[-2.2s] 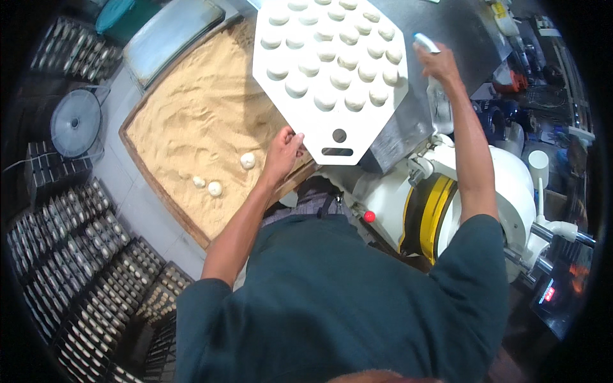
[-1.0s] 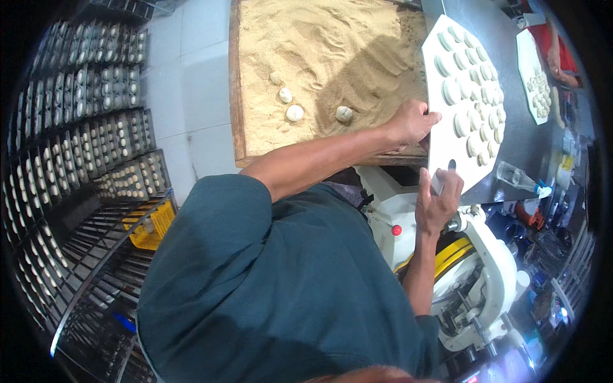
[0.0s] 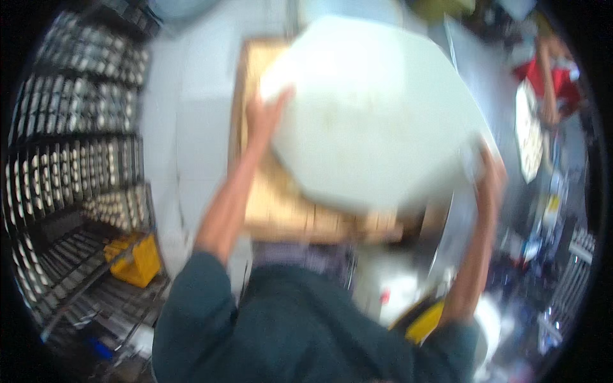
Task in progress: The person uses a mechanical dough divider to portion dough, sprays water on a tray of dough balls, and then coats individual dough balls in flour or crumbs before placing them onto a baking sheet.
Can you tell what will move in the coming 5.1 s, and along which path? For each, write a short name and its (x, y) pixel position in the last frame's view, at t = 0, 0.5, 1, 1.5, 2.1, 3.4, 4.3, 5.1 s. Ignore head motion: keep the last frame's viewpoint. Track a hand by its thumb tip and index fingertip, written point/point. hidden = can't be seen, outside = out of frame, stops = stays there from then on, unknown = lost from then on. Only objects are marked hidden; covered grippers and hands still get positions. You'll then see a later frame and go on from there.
white octagonal divider tray: (372, 113) (458, 133) (480, 161) (474, 159) (435, 151) (451, 82) stops
dough ball: hidden hidden (374, 65) (374, 65) (374, 65) (374, 65) (379, 79) (386, 85)
left hand: (284, 118)/(277, 113) (345, 75)/(335, 60) (277, 148)/(273, 140) (239, 185)/(236, 174) (164, 157)/(165, 150) (280, 26)/(287, 24) (354, 66)/(358, 68) (355, 65)/(365, 67)
right hand: (490, 178)/(489, 178) (534, 177)/(529, 172) (470, 245)/(479, 239) (435, 207)/(447, 210) (382, 157)/(395, 150) (375, 70)/(385, 74) (374, 84)/(381, 88) (388, 90)/(393, 99)

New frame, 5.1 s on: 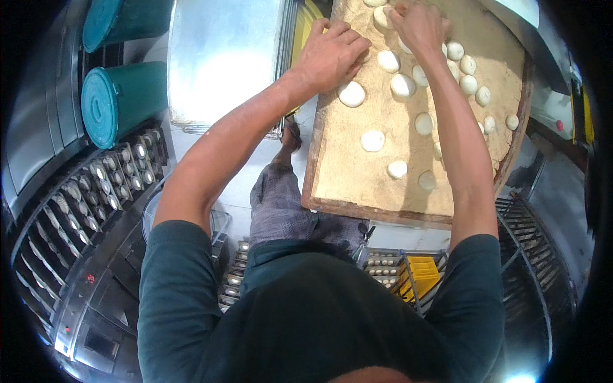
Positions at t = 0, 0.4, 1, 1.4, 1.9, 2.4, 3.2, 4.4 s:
dough ball: hidden (366, 34) (194, 91) (188, 109) (188, 107) stops
dough ball: (383, 17) (383, 21) (262, 91) (209, 104) (212, 103) (206, 104) stops
dough ball: (351, 94) (351, 94) (351, 94) (351, 94) (351, 94) (358, 96) hidden (235, 102)
dough ball: (373, 141) (373, 141) (373, 141) (373, 141) (373, 141) (373, 136) (382, 134) (256, 102)
left hand: (359, 58)/(364, 45) (362, 35)/(355, 23) (201, 97)/(197, 86) (194, 116)/(189, 99) (198, 117)/(193, 100) (349, 105)/(360, 90) (358, 109)/(361, 93) (233, 112)/(239, 93)
right hand: (391, 17)/(400, 12) (380, 22)/(391, 15) (269, 90)/(279, 80) (213, 103)/(221, 95) (219, 109)/(223, 91) (373, 149)/(383, 134) (386, 141)/(397, 133) (264, 105)/(268, 92)

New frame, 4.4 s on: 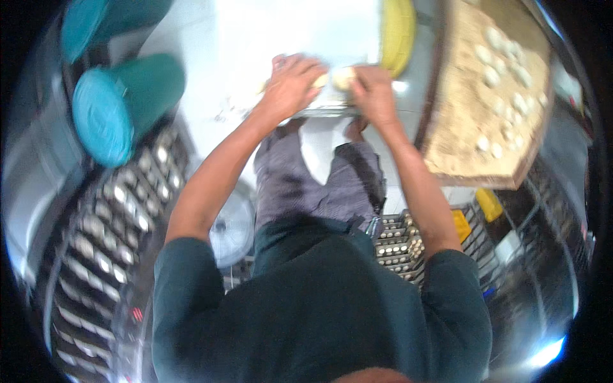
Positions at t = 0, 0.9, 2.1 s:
dough ball: hidden (471, 100) (384, 33)
left hand: (315, 91)/(322, 68) (463, 97)/(471, 83) (342, 43)/(332, 35)
right hand: (350, 82)/(353, 67) (471, 110)/(476, 95) (387, 36)/(394, 23)

